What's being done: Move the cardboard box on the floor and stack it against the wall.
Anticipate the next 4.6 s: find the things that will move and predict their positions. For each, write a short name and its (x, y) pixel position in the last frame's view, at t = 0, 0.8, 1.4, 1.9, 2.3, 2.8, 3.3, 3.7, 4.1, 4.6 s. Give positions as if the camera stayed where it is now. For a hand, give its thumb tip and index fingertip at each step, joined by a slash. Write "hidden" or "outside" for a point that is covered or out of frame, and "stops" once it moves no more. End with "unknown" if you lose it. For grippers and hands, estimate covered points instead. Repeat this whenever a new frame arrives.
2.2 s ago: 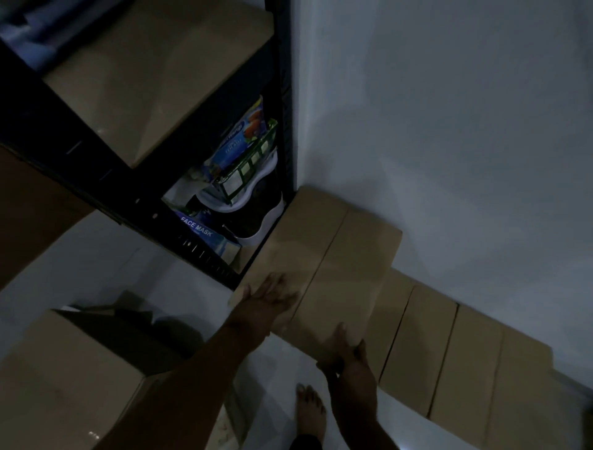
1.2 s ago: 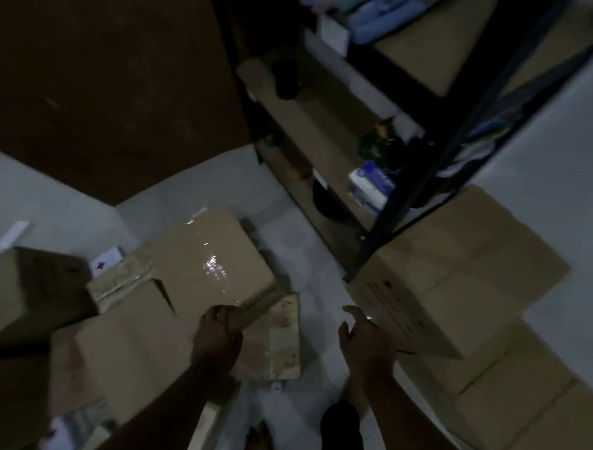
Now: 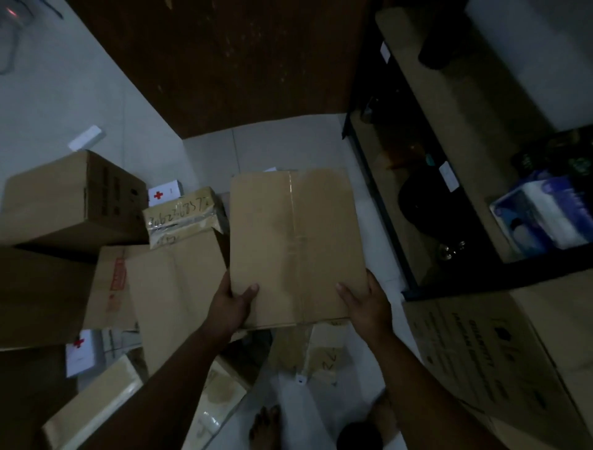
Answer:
brown cardboard box: (295, 249) (424, 347) outside outside outside outside outside outside outside outside
left hand: (258, 282)/(240, 263) outside/(303, 410) outside unknown
right hand: (338, 283)/(356, 267) outside unknown

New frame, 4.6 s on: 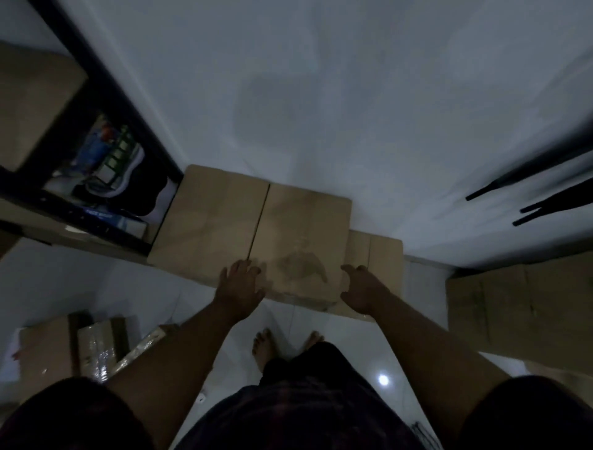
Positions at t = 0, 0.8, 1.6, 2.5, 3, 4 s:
left hand: (265, 288)/(258, 270) (227, 389)/(207, 386) outside outside outside outside
right hand: (340, 293)/(343, 265) (339, 315)/(328, 285) outside outside outside outside

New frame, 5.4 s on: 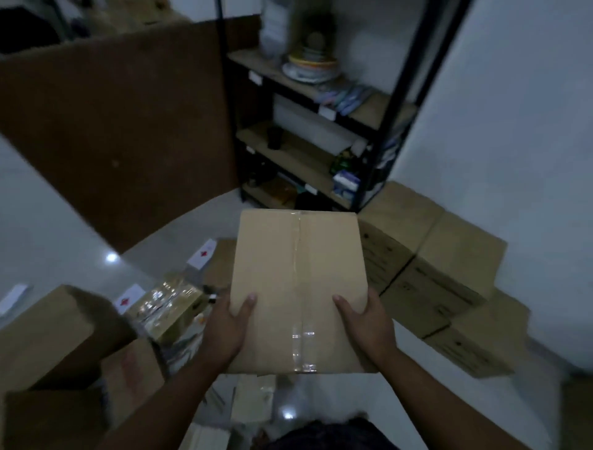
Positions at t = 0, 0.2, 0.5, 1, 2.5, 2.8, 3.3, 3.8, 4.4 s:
brown cardboard box: (299, 290) (354, 288) (442, 309) outside (550, 289) (541, 292) (538, 295) (546, 288) (461, 311)
left hand: (252, 294)/(244, 288) (309, 283)/(304, 275) (398, 287)/(387, 276) (556, 325)/(530, 313) (523, 287)/(505, 264) (518, 292)/(501, 265) (500, 316)/(506, 289) (501, 311)/(493, 291) (528, 285)/(512, 271)
right hand: (338, 294)/(356, 280) (397, 302)/(417, 293) (500, 332)/(514, 332) outside (586, 312)/outside (570, 313)/(585, 311) (550, 329)/(576, 308) (574, 334)/(583, 318) outside

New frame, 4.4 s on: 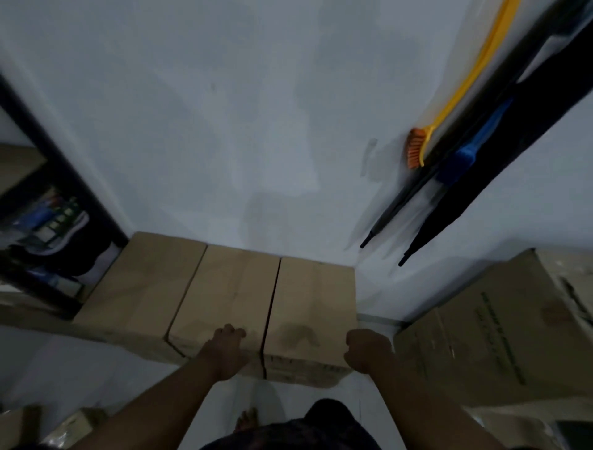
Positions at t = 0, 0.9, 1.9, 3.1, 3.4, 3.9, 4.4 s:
left hand: (250, 356)/(243, 334) outside unknown
right hand: (347, 349)/(349, 338) outside/(270, 435) outside unknown

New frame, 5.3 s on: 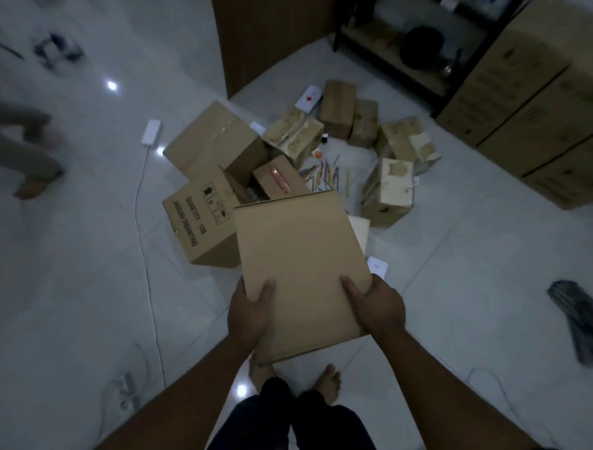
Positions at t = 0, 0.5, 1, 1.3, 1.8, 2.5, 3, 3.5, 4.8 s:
brown cardboard box: (301, 276) (402, 248) (567, 232) outside outside outside outside (567, 27) (539, 43)
left hand: (273, 277)/(260, 272) (378, 242)/(358, 224) outside/(592, 192) outside outside outside outside outside outside
right hand: (344, 272)/(361, 280) (506, 292)/(510, 312) outside outside outside outside outside outside outside

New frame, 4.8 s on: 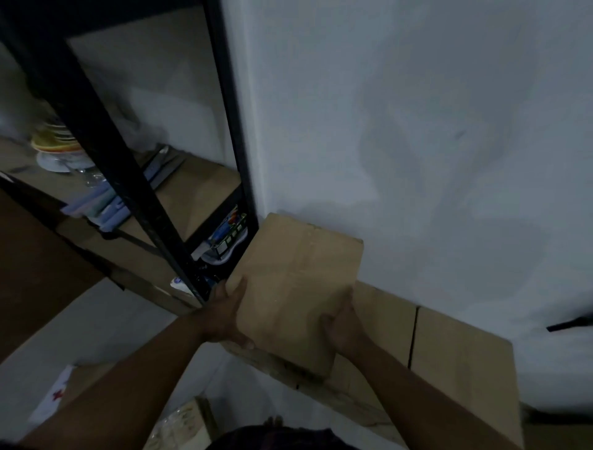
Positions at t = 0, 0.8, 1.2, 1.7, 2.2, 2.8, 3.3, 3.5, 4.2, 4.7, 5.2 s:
brown cardboard box: (295, 289) (288, 272) (289, 269) (281, 258) (274, 255) (274, 255) (274, 255) (274, 255) hidden hidden hidden
left hand: (256, 347)/(242, 274) (236, 307)/(256, 261) (236, 309)/(256, 261) (238, 316)/(241, 293) outside/(223, 437) outside unknown
right hand: (321, 315)/(352, 289) (264, 329)/(289, 271) (266, 332)/(285, 272) (279, 340)/(286, 304) (336, 397)/(331, 376) outside outside outside outside unknown

